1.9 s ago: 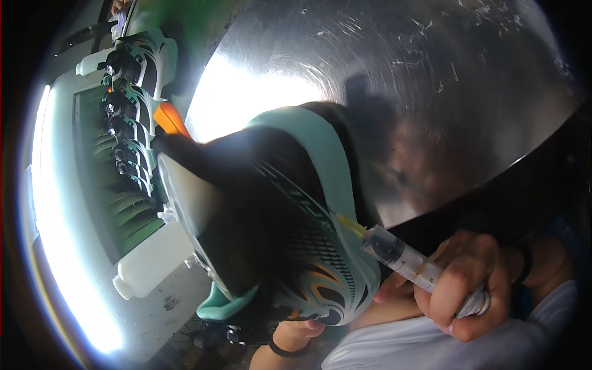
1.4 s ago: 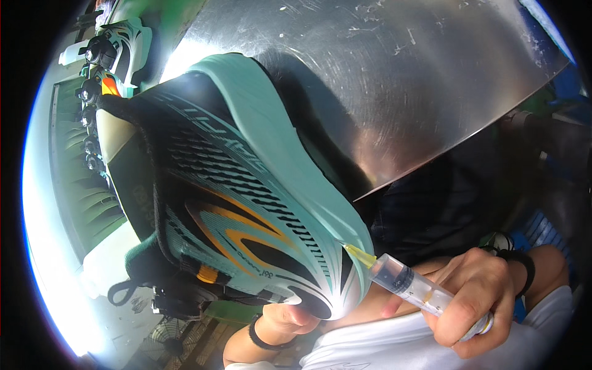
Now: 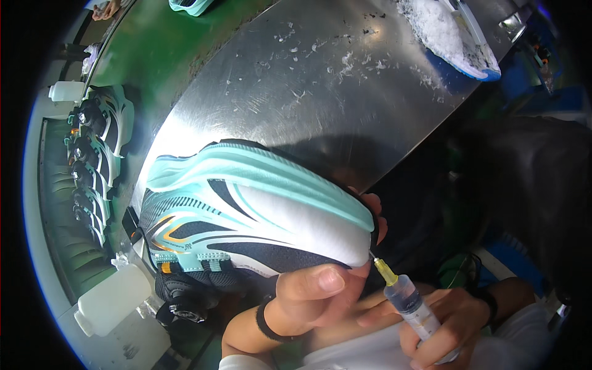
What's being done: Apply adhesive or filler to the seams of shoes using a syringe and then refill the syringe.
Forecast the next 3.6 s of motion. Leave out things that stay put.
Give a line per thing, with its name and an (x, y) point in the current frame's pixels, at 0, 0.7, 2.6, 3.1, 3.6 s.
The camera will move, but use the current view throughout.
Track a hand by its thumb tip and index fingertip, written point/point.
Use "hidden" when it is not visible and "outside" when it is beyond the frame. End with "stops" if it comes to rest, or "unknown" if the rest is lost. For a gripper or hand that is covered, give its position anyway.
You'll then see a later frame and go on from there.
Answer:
teal, black and white sneaker: (254, 222) (231, 166) (123, 84) stops
teal, black and white sneaker: hidden hidden (182, 111) (223, 138) (203, 213)
clear plastic syringe: (418, 314) (388, 289) (484, 102) (477, 108) (406, 296)
yellow syringe needle: (385, 271) (379, 261) hidden hidden (231, 161)
left hand: (336, 301)/(336, 191) (277, 230)/(327, 152) (172, 201)/(176, 214) (144, 85)/(165, 102) (150, 271)/(107, 125)
right hand: outside/(427, 365) (369, 314)/(372, 319) (506, 118)/(472, 132) (487, 128)/(466, 144) unknown

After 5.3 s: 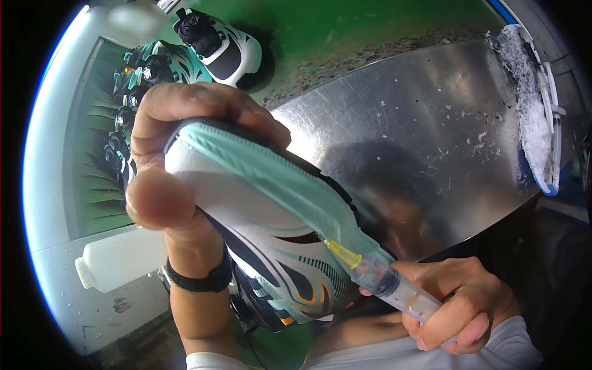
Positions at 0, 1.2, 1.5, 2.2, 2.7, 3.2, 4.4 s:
teal, black and white sneaker: (273, 222) (288, 229) (276, 230) (262, 248) (282, 235) (307, 237) (417, 212)
clear plastic syringe: (404, 296) (406, 278) (382, 280) (398, 277) (410, 310) (432, 323) (476, 308)
yellow syringe needle: (343, 253) (368, 250) (347, 247) (362, 248) (374, 287) (400, 303) (465, 274)
left hand: (126, 265)/(208, 101) (212, 217)/(243, 186) (252, 267)/(271, 236) (264, 321)/(278, 300) (300, 326)/(315, 296) (325, 331)/(343, 287) (465, 259)/(457, 199)
right hand: (438, 337)/(418, 346) (447, 305)/(418, 317) (397, 325)/(391, 313) (426, 320)/(412, 318) (442, 337)/(428, 344) (467, 344)/(444, 358) (495, 350)/(466, 342)

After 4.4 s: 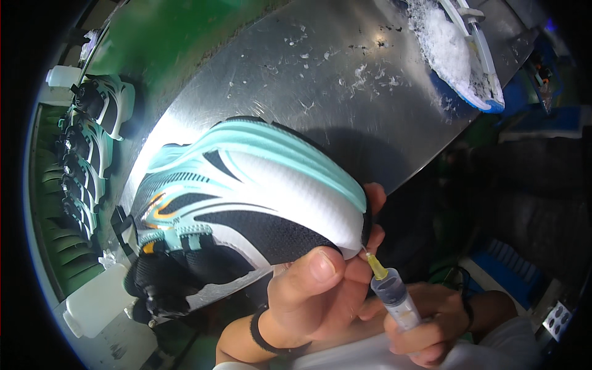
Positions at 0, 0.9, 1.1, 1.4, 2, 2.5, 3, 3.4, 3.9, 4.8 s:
teal, black and white sneaker: (245, 213) (241, 241) (245, 243) (239, 250) (126, 88) stops
teal, black and white sneaker: hidden hidden hidden hidden outside outside (180, 115) (208, 149) (173, 240) (198, 249)
clear plastic syringe: (401, 307) (462, 228) (439, 245) (380, 215) (396, 140) (430, 148) (451, 158) (453, 165) (382, 344) (314, 363)
yellow syringe needle: (376, 266) (446, 133) (429, 148) (345, 112) (395, 86) (432, 100) (455, 108) (429, 128) (262, 238) (218, 287)
left hand: (319, 264)/(335, 177) (328, 328)/(343, 306) (324, 333)/(346, 325) (323, 340)/(333, 308) (141, 116)/(147, 112) outside (162, 225)/(184, 234) (141, 98)/(155, 101) (91, 225)/(90, 125) (168, 346)/(83, 218)
right hand: (436, 363)/(400, 348) (519, 281)/(440, 297) (496, 311)/(412, 311) (440, 304)/(366, 266) (368, 188)/(380, 168) (410, 201)/(411, 180) (443, 195)/(427, 191) (471, 179)/(439, 191) unknown

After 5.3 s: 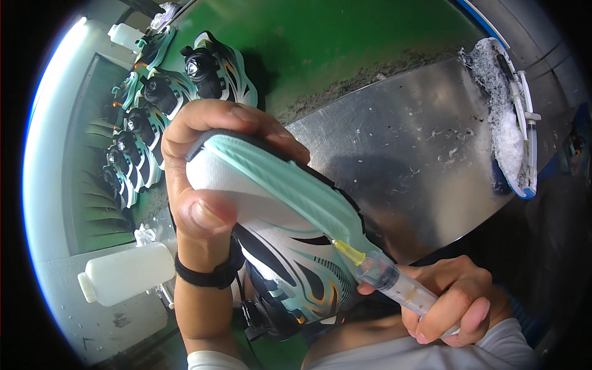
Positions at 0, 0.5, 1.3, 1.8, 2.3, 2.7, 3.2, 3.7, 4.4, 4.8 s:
teal, black and white sneaker: (282, 231) (286, 228) (291, 235) (265, 241) (252, 258) (262, 262) (266, 262) (267, 259) (291, 238) (300, 237)
clear plastic syringe: (405, 290) (403, 283) (421, 286) (404, 270) (394, 281) (505, 194) (413, 257) (411, 266) (432, 296) (441, 306)
yellow syringe needle: (349, 252) (348, 250) (387, 266) (372, 245) (362, 258) (499, 157) (381, 228) (379, 238) (401, 277) (411, 288)
left hand: (193, 257)/(240, 117) (180, 211)/(234, 103) (183, 137)/(223, 127) (207, 211)/(227, 203) (224, 298)/(228, 277) (243, 319)/(236, 292) (246, 322)/(242, 294) (256, 326)/(254, 294) (345, 333)/(345, 299) (358, 333)/(362, 285)
right hand: (503, 302)/(421, 342) (478, 307)/(421, 331) (460, 288)/(437, 316) (436, 284)/(425, 302) (416, 308)/(411, 309) (528, 212)/(503, 225) (455, 277)/(426, 292) (442, 288)/(424, 301) (476, 302)/(444, 328) (480, 317)/(454, 337)

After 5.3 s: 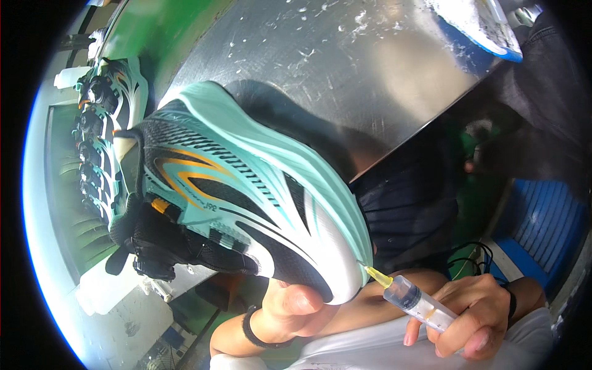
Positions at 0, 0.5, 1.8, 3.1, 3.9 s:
teal, black and white sneaker: (242, 194) (268, 174) (288, 74) (256, 188) hidden
clear plastic syringe: (426, 310) (457, 299) (431, 259) (473, 103) (474, 61)
yellow syringe needle: (378, 277) (417, 253) (419, 216) (445, 41) hidden
left hand: (298, 300)/(335, 221) (338, 278)/(374, 161) (329, 118)/(392, 68) (311, 320)/(348, 269) (153, 88)/(173, 79)
right hand: (475, 346)/(440, 352) (528, 338)/(467, 352) (417, 326)/(409, 300) (520, 156)/(474, 158) (465, 85)/(456, 95)

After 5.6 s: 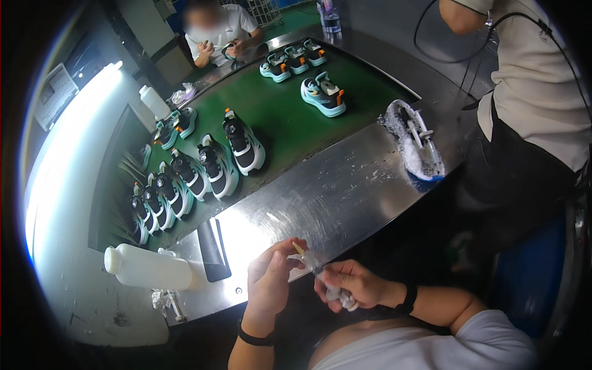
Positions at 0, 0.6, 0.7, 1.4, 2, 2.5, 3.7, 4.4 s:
clear plastic syringe: (327, 279) (328, 282) (326, 278) (405, 199) (425, 196) (432, 191) (398, 180) (351, 164)
white plastic bottle: (150, 268) (150, 268) (150, 268) (150, 268) (150, 268) (150, 268) (154, 267) (291, 213)
left hand: (284, 253)/(301, 252) (304, 263)/(312, 262) (305, 259)/(313, 260) (238, 282)/(233, 275) (242, 308)/(239, 303) (246, 309)/(242, 302) (168, 262)/(146, 266) (321, 247)/(278, 203)
right hand: (328, 271)/(322, 289) (331, 292)/(332, 296) (330, 290)/(331, 291) (386, 220)/(394, 189) (412, 210)/(413, 195) (419, 207)/(421, 195) (389, 192)/(387, 170) (356, 180)/(344, 148)

